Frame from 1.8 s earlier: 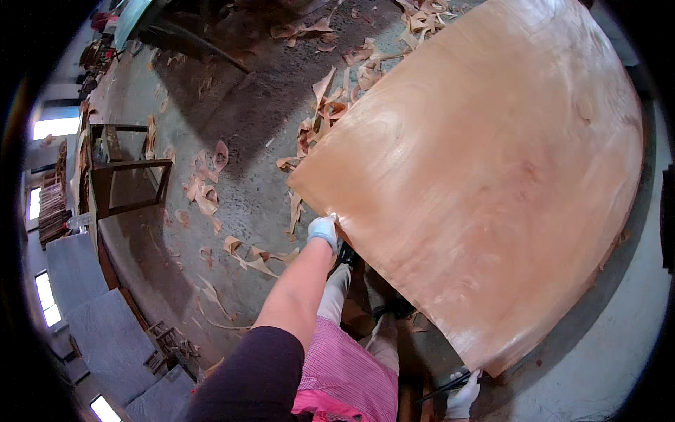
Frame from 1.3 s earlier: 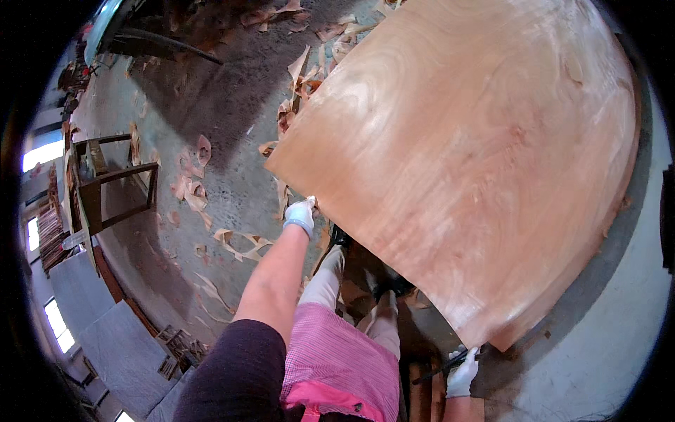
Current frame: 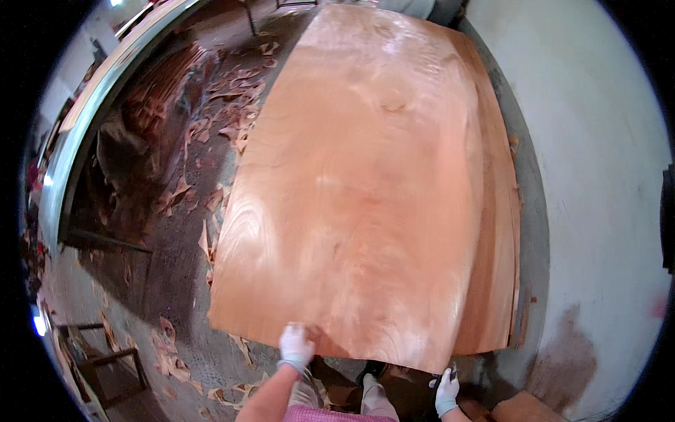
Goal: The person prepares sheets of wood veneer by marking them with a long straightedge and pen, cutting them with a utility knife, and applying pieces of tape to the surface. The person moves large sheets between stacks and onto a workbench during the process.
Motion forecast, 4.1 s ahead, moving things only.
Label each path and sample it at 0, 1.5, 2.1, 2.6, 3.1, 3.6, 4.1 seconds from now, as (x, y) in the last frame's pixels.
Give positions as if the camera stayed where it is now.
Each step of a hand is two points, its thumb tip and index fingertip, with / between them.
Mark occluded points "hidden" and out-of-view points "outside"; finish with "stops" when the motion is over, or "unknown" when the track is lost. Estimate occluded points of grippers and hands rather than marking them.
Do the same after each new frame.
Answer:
large veneer sheet: (359, 169) (369, 96) stops
long thin black rod: hidden (435, 105) (85, 84) (66, 130) (100, 107) (105, 67) (87, 73)
utility knife: hidden hidden (173, 317) (96, 290) (92, 245) (80, 190) (94, 117)
left hand: (307, 342)/(301, 327) (253, 415)/(250, 407) (163, 384)/(162, 380) (96, 307)/(102, 304) (89, 295)/(96, 300) (69, 237)/(74, 243) (67, 196)/(70, 202)
right hand: (448, 370)/(449, 365) (438, 365)/(431, 370) (157, 309)/(166, 316) (89, 268)/(93, 277) (88, 230)/(92, 234) (79, 175)/(84, 181) (89, 121)/(91, 121)

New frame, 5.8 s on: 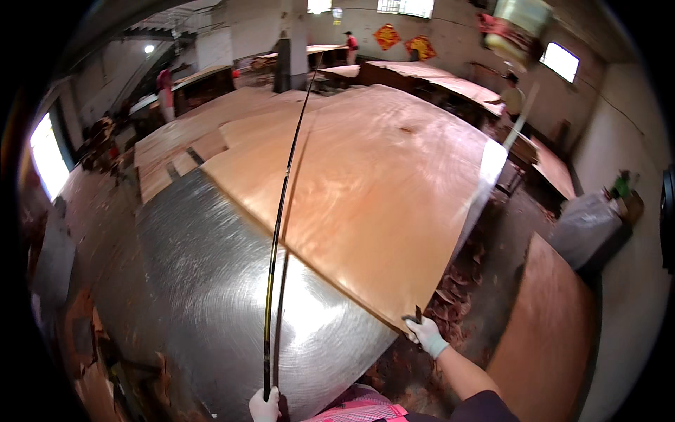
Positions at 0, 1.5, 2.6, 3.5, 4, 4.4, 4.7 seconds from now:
large veneer sheet with a knot hole: (364, 185) (385, 197) stops
long thin black rod: (288, 172) (239, 373) (343, 193) stops
utility knife: (417, 316) outside outside outside outside (476, 399) (508, 357)
small veneer piece with cutouts: (98, 403) (98, 403) hidden (50, 310) (188, 224) (360, 174) (389, 191)
left hand: (274, 389)/(277, 396) outside unknown
right hand: (407, 321)/(404, 319) outside outside outside outside (469, 398)/(466, 396) (500, 357)/(499, 357)

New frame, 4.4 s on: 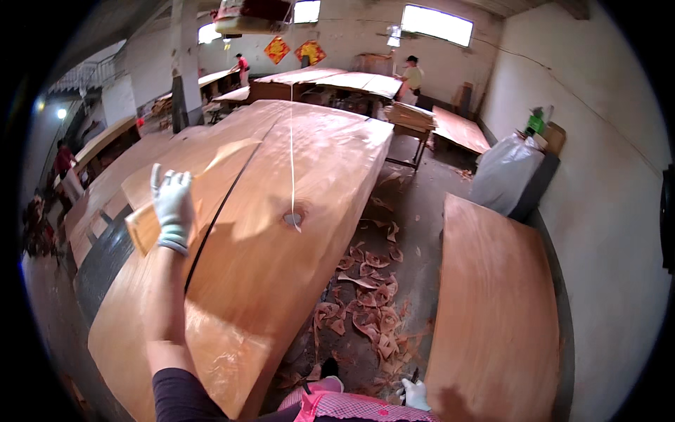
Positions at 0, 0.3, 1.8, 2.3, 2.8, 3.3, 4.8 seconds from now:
utility knife: (413, 378) (434, 327) (307, 212) (299, 231) (310, 229) (285, 225) (292, 217)
small veneer piece with cutouts: (190, 195) (244, 195) (258, 226) (254, 236) stops
left hand: (185, 183)/(187, 177) (238, 225)/(239, 216) (292, 243)/(287, 247) (291, 249)/(275, 254) (290, 245)/(274, 254) (292, 241)/(272, 258) (293, 241)/(279, 234)
right hand: (404, 379)/(401, 377) (424, 328)/(423, 329) (309, 217)/(301, 207) (306, 228)/(294, 232) (315, 221)/(302, 230) (289, 214)/(285, 226) (295, 214)/(285, 219)

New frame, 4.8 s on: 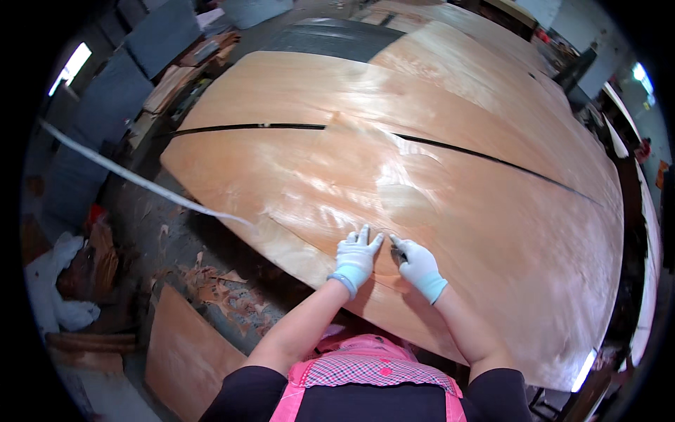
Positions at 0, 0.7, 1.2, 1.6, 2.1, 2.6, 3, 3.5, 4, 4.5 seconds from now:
utility knife: (399, 252) (388, 261) (388, 260) (396, 244) (258, 199) (317, 325) (371, 294) (385, 257) stops
small veneer piece with cutouts: (348, 195) (349, 192) (292, 176) (271, 171) stops
long white perforated tape strip: (137, 179) (137, 179) (137, 179) (137, 179) (132, 87) (153, 121) (151, 227) stops
short white tape piece: hidden hidden hidden hidden hidden hidden (344, 290) (331, 252) (356, 243) (354, 246)
left hand: (367, 255)/(380, 235) (308, 206)/(306, 216) (239, 200)/(243, 213) (222, 216)/(213, 223) (242, 246)/(237, 236) (283, 249)/(293, 236) (333, 298)/(336, 303) (327, 262)/(331, 267) (352, 248)/(354, 254) (338, 272)/(337, 278)
right hand: (403, 258)/(397, 241) (395, 261)/(388, 249) (393, 261)/(389, 248) (392, 252)/(390, 240) (233, 211)/(242, 206) (300, 304)/(301, 298) (363, 298)/(362, 290) (375, 264)/(367, 249) (373, 261)/(364, 244) (370, 267)/(353, 254)

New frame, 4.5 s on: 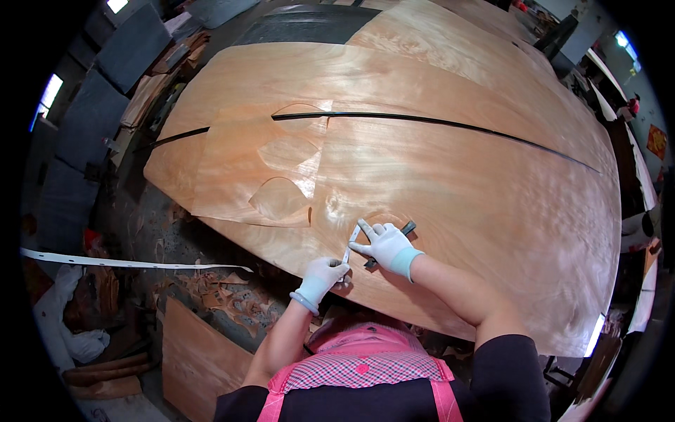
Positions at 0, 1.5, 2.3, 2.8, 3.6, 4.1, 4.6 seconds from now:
utility knife: (388, 246) (416, 245) (408, 289) (430, 278) (311, 265) (225, 202) (137, 185)
small veneer piece with cutouts: (256, 169) (256, 169) (256, 169) (256, 169) (256, 169) (257, 162) (174, 194)
short white tape piece: hidden (386, 254) (374, 272) (376, 271) (378, 269) hidden hidden
left hand: (341, 263)/(341, 269) (374, 260)/(374, 268) (364, 279)/(359, 283) (412, 259)/(412, 267) (278, 303)/(285, 308) (211, 300)/(219, 300) (156, 211)/(162, 209)
right hand: (373, 254)/(354, 242) (408, 250)/(402, 223) (393, 290)/(381, 265) (429, 281)/(421, 258) (311, 265)/(296, 251) (214, 208)/(214, 197) (138, 189)/(134, 180)

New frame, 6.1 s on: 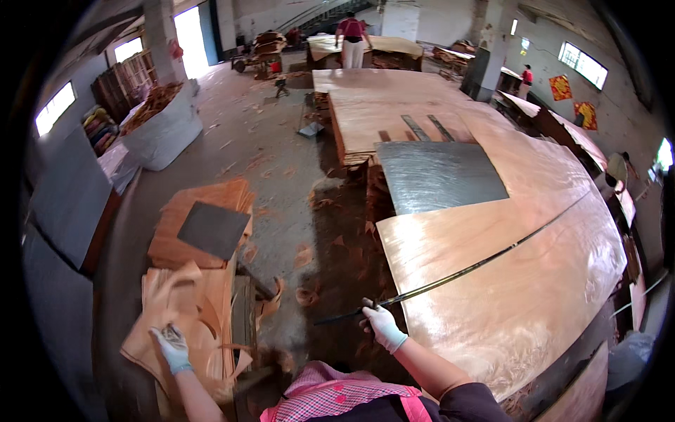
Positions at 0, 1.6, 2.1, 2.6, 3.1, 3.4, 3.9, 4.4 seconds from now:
large veneer sheet with a knot hole: (527, 264) (560, 294) (571, 324) (569, 420) hidden hidden hidden hidden
long thin black rod: (512, 247) hidden hidden outside hidden hidden hidden hidden
utility knife: (368, 311) (400, 402) (438, 406) outside hidden hidden hidden hidden
left hand: (154, 329)/(163, 324) (385, 327)/(380, 337) (373, 398)/(365, 398) (409, 420)/outside outside outside outside outside
right hand: (361, 309)/(360, 300) (421, 393)/(408, 391) (442, 393)/(430, 397) outside unknown

